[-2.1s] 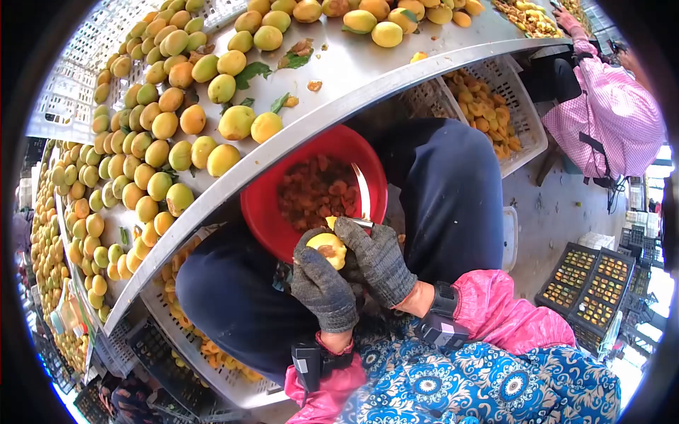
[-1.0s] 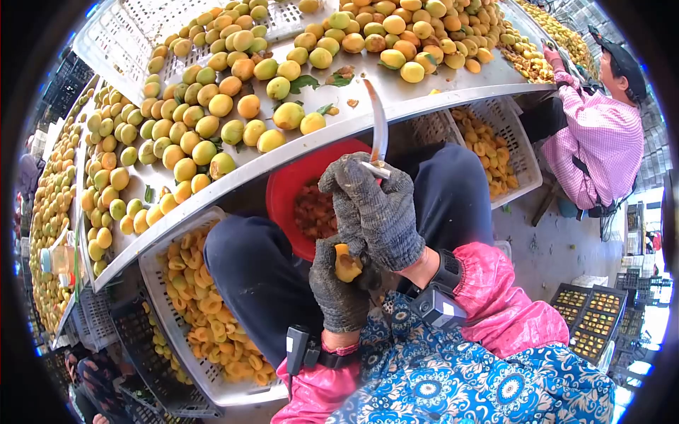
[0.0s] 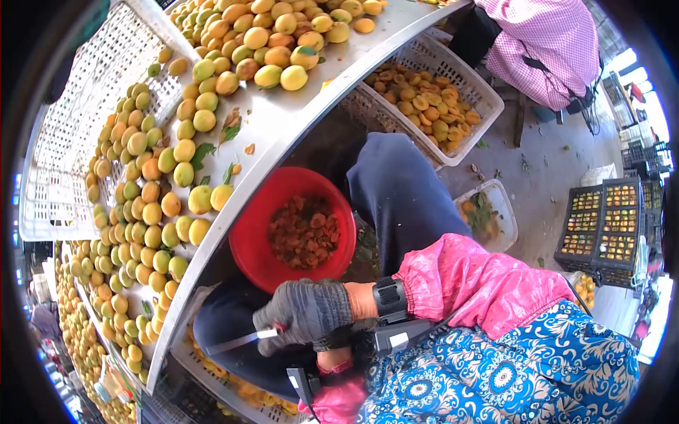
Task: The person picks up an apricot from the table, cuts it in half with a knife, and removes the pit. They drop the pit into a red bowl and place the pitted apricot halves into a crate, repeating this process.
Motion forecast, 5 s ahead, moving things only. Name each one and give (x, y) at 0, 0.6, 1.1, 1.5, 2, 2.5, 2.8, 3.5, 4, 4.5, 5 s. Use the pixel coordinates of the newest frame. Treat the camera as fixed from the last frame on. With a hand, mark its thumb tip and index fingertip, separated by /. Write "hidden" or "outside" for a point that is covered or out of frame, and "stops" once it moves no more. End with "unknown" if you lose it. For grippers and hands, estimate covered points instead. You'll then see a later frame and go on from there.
curved knife with red handle: (255, 337) (266, 310) (294, 241) (305, 260) (303, 240) (296, 255) (286, 264) (267, 262) (282, 276) (308, 282) (307, 286)
cut yellow apricot: hidden hidden (291, 299) (283, 300) (273, 317) hidden hidden hidden hidden hidden hidden
yellow-orange apricot: hidden hidden hidden hidden hidden hidden hidden (125, 288) (241, 288) (281, 293) (274, 298)
left hand: (305, 301)/(304, 285) (340, 297)/(325, 287) (272, 300)/(287, 283) (249, 311)/(277, 282) (235, 328)/(264, 297) (208, 407)/(207, 405) (126, 308)/(129, 307) (116, 293)/(134, 285) (224, 307)/(237, 270) (303, 303)/(269, 274) (299, 312)/(260, 283)
right hand: (264, 347)/(269, 331) (268, 338)/(274, 323) (280, 277)/(286, 272) (297, 296)/(296, 272) (294, 273)/(290, 248) (299, 276)/(296, 274) (291, 282)/(291, 277) (276, 282)/(273, 274) (296, 300)/(282, 280) (323, 301)/(312, 278) (317, 306)/(286, 268)

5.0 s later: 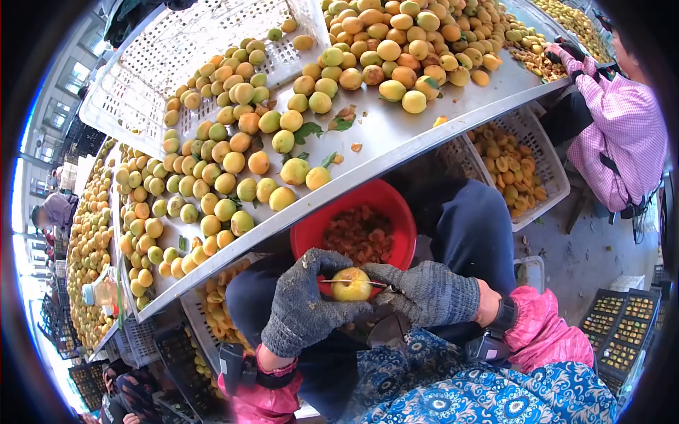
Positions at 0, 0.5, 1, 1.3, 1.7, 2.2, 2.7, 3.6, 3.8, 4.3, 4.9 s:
curved knife with red handle: (380, 285) (384, 277) (374, 275) (381, 276) (378, 273) (385, 280) (383, 307) (399, 230) (401, 232) (418, 204) (427, 211)
yellow-orange apricot: (351, 285) (360, 270) (362, 270) (365, 269) (367, 267) (365, 271) (373, 294) (374, 256) (370, 261) (396, 224) (398, 231)
apricot half: hidden hidden hidden hidden hidden hidden hidden hidden hidden (368, 256) (323, 282)
left hand: (368, 305)/(344, 267) (352, 287)/(345, 258) (384, 279)/(354, 257) (380, 271)/(363, 255) (378, 270)/(367, 255) (381, 278)/(358, 259) (375, 295)/(372, 283) (353, 251)/(367, 243) (346, 249)/(365, 242) (354, 236)/(376, 234) (301, 257)/(336, 260)
right hand: (383, 306)/(367, 263) (381, 297)/(377, 238) (383, 298)/(375, 241) (388, 292)/(376, 246) (387, 289)/(375, 244) (386, 293)/(380, 259) (386, 317)/(368, 277) (378, 243)/(371, 248) (379, 247)/(375, 245) (405, 214)/(393, 234) (417, 219)/(386, 231)

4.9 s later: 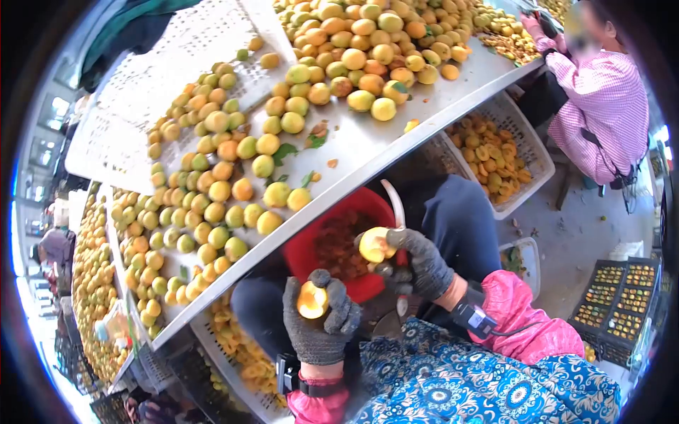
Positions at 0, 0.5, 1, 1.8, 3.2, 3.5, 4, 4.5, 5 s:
curved knife with red handle: (400, 223) (381, 278) (361, 301) (348, 282) (334, 217) (344, 202) (355, 195) (343, 215) (352, 279)
yellow-orange apricot: (376, 245) (356, 317) (346, 324) (339, 280) (356, 292) (356, 292) (356, 290) (339, 271) (327, 278)
left hand: (290, 280)/(320, 281) (226, 370)/(225, 354) (322, 330)/(356, 300) (314, 269)/(340, 279) (369, 289)/(352, 268) (370, 285)/(352, 266) (364, 278)/(359, 264) (354, 262)/(326, 242) (302, 269)/(329, 262)
right hand: (391, 232)/(365, 245) (366, 305)/(356, 318) (355, 338)/(344, 330) (340, 290)/(338, 273) (308, 235)/(307, 233) (323, 221)/(318, 227) (336, 206)/(331, 221) (322, 231)/(321, 238) (348, 294)/(345, 274)

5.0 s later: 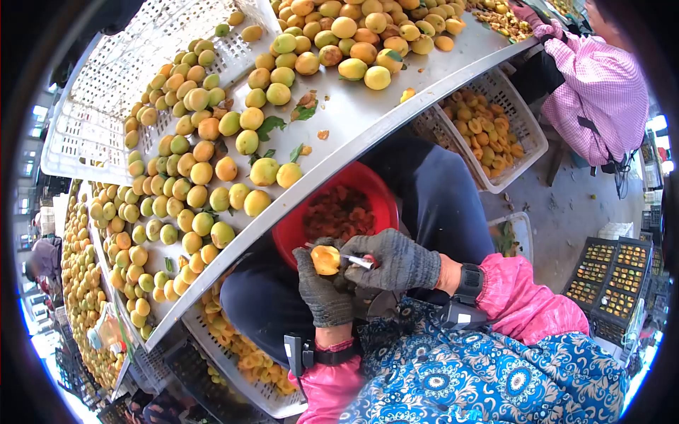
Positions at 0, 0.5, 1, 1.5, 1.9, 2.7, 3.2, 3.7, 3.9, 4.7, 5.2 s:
curved knife with red handle: (353, 260) (329, 296) (320, 260) (325, 237) (320, 228) (312, 219) (339, 219) (352, 222) (352, 231) (349, 237) (349, 237)
yellow-orange apricot: (325, 260) (309, 280) hidden hidden hidden hidden hidden hidden hidden hidden hidden
yellow-green apricot: hidden hidden hidden (143, 204) (163, 211) (274, 210) (302, 214) (322, 223) (325, 238) (321, 228) (326, 231)
left hand: (296, 252)/(325, 242) (274, 277)/(313, 262) (201, 350)/(200, 342) (151, 205)/(145, 202) (169, 211)/(161, 211) (239, 229)/(280, 195) (280, 235)/(304, 195) (335, 238)/(316, 209) (339, 254)/(320, 223) (329, 252)/(306, 213) (346, 238)/(317, 220)
right hand: (351, 277)/(345, 255) (331, 299)/(310, 282) (327, 272)/(330, 260) (329, 251)/(337, 236) (326, 243)/(334, 231) (319, 243)/(309, 214) (342, 246)/(333, 209) (368, 240)/(360, 225) (367, 244)/(372, 230) (363, 260)/(361, 238) (359, 254)/(359, 237)

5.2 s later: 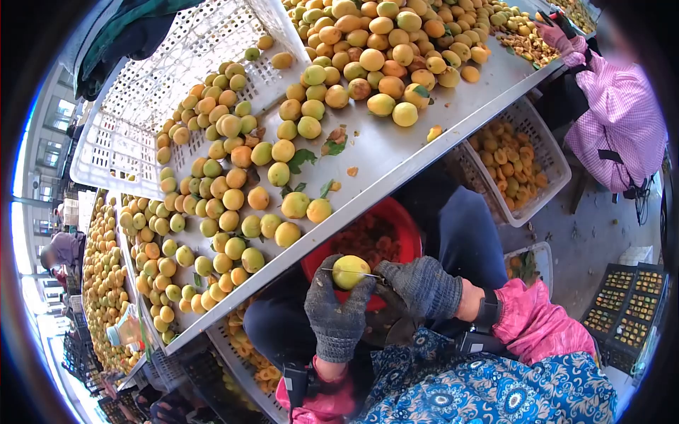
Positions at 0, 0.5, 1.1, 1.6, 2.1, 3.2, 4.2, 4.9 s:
curved knife with red handle: (371, 276) (380, 269) (382, 307) (368, 284) (379, 261) (366, 283) (402, 249) (366, 292)
yellow-green apricot: (350, 271) (352, 288) (367, 297) (354, 283) (361, 286) (356, 284) (384, 276) (357, 332)
left hand: (368, 278)/(343, 259) (339, 284)/(357, 275) (352, 280)/(367, 283) (331, 276)/(350, 284) (352, 277)/(347, 277) (338, 275)/(353, 275) (264, 343)/(299, 334) (337, 320)/(343, 292)
right hand: (379, 292)/(381, 276) (389, 314)/(372, 267) (368, 322)/(362, 279) (352, 297)/(354, 270) (360, 275)/(359, 263) (351, 295)/(350, 268) (400, 250)/(360, 272) (352, 313)/(348, 316)

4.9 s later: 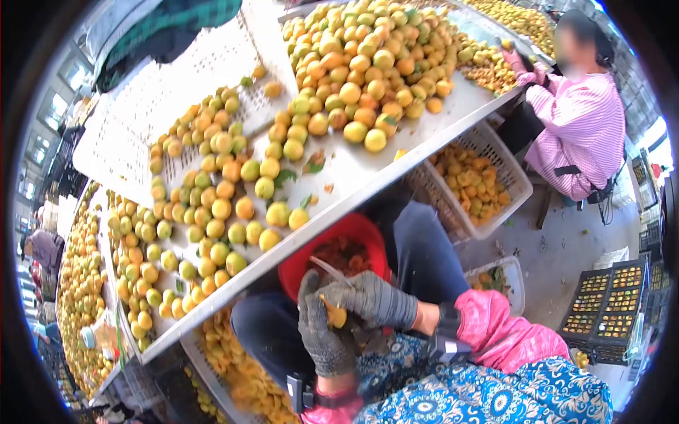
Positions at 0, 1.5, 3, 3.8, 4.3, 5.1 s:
curved knife with red handle: (342, 278) (410, 230) (368, 218) (400, 197) (363, 257) (362, 262)
yellow-green apricot: (334, 314) (373, 313) (365, 299) (349, 280) (349, 276) (330, 275)
left hand: (316, 302)/(321, 282) (382, 302)/(368, 295) (374, 286)/(368, 273) (327, 266)/(345, 267) (346, 275)/(348, 266) (302, 268)/(332, 263)
right hand: (329, 294)/(325, 303) (383, 232)/(366, 253) (345, 239)/(343, 242) (376, 209)/(370, 218) (354, 283)/(342, 275) (354, 288)/(348, 274)

